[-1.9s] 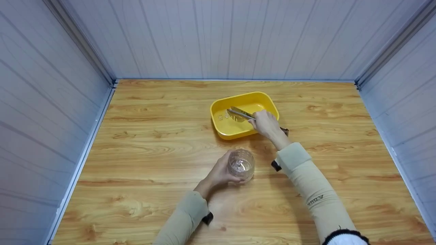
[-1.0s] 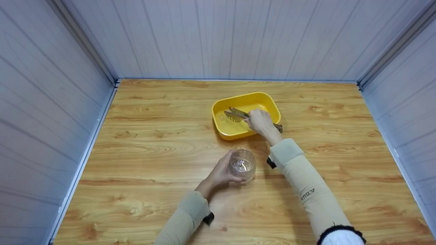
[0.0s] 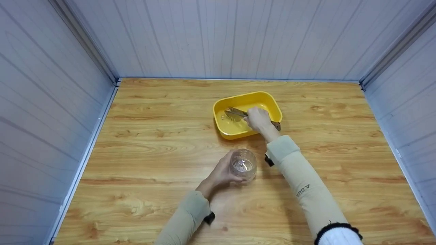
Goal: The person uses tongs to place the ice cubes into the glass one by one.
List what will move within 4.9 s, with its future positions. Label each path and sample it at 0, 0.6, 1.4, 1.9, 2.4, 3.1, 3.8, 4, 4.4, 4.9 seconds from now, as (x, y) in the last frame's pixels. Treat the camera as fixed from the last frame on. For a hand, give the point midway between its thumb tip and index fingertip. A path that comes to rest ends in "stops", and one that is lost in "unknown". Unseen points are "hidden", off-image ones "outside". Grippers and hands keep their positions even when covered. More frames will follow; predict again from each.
metal tongs: (245, 115) (244, 114) (244, 114) (246, 114) (250, 114) (257, 114) (266, 119) (269, 122) (272, 130) (276, 143)
small clear ice cube: (228, 114) (228, 113) (228, 111) (229, 110) (232, 110) (237, 108) (242, 110) (243, 112) (243, 117) (244, 131)
right hand: (245, 118) (245, 117) (244, 117) (246, 118) (250, 118) (257, 118) (266, 124) (268, 127) (270, 134) (275, 146)

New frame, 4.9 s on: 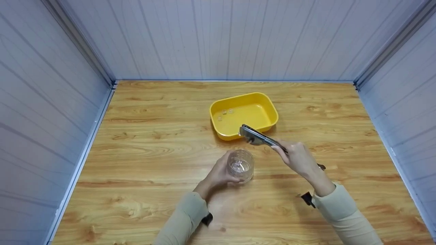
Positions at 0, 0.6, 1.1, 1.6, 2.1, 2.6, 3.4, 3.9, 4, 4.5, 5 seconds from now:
metal tongs: (272, 143) (274, 156) (275, 159) (274, 159) (273, 157) (272, 154) (269, 139) (267, 131) (266, 127) (263, 120) (259, 116)
small clear ice cube: (240, 132) (242, 147) (242, 150) hidden hidden hidden hidden hidden hidden hidden hidden
right hand: (271, 146) (273, 157) (274, 160) (274, 160) (273, 158) (272, 156) (267, 144) (264, 133) (264, 131) (262, 124) (258, 119)

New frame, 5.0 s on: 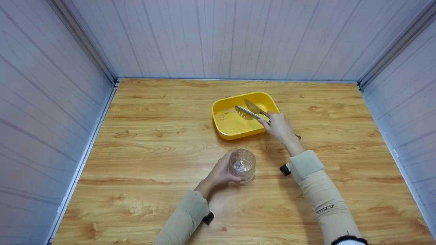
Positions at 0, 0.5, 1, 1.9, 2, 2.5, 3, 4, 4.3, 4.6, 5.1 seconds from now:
metal tongs: (262, 116) (258, 114) (253, 114) (249, 115) (249, 114) (247, 114) (245, 114) (242, 112) (242, 113) (243, 114) (245, 114)
right hand: (260, 119) (257, 115) (252, 115) (248, 117) stops

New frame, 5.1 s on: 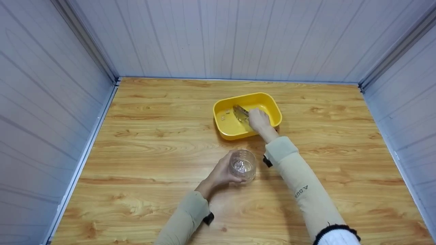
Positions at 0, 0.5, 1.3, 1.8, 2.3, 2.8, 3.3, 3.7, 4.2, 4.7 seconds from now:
metal tongs: (247, 114) (251, 113) (259, 115) (265, 118) (270, 123) (274, 133) (277, 144) (278, 153) (279, 162) (278, 162)
small clear ice cube: (235, 108) (237, 107) (240, 104) (243, 104) (245, 107) (245, 115) (245, 129) (244, 138) (244, 149) hidden
right hand: (248, 117) (250, 118) (259, 118) (263, 121) (268, 127) (271, 137) (274, 149) (276, 157) (277, 165) (276, 167)

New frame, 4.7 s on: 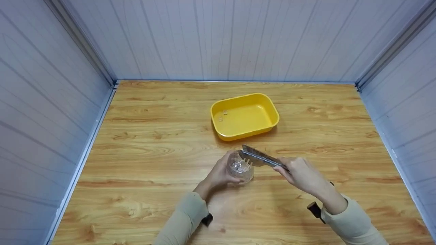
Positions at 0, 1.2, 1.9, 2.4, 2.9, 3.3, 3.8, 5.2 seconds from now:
metal tongs: (275, 162) (267, 139) (260, 129) (254, 126) (250, 123) (247, 122) (243, 121) (237, 116)
right hand: (273, 166) (264, 141) (257, 132) (252, 128) (248, 126) (246, 124) (242, 124) (237, 119)

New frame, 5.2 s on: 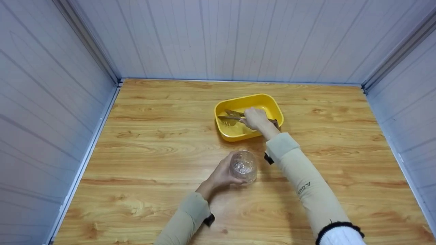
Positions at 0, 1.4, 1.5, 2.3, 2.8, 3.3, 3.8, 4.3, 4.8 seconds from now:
metal tongs: (241, 117) (238, 116) (238, 116) (241, 116) (243, 116) (247, 117) (254, 120) (258, 123) (263, 129)
small clear ice cube: hidden (220, 116) (220, 116) (222, 114) (222, 114) (224, 113) (227, 114) (228, 116) (231, 122)
right hand: (241, 120) (239, 120) (239, 120) (241, 120) (243, 119) (246, 119) (252, 121) (255, 124) (261, 131)

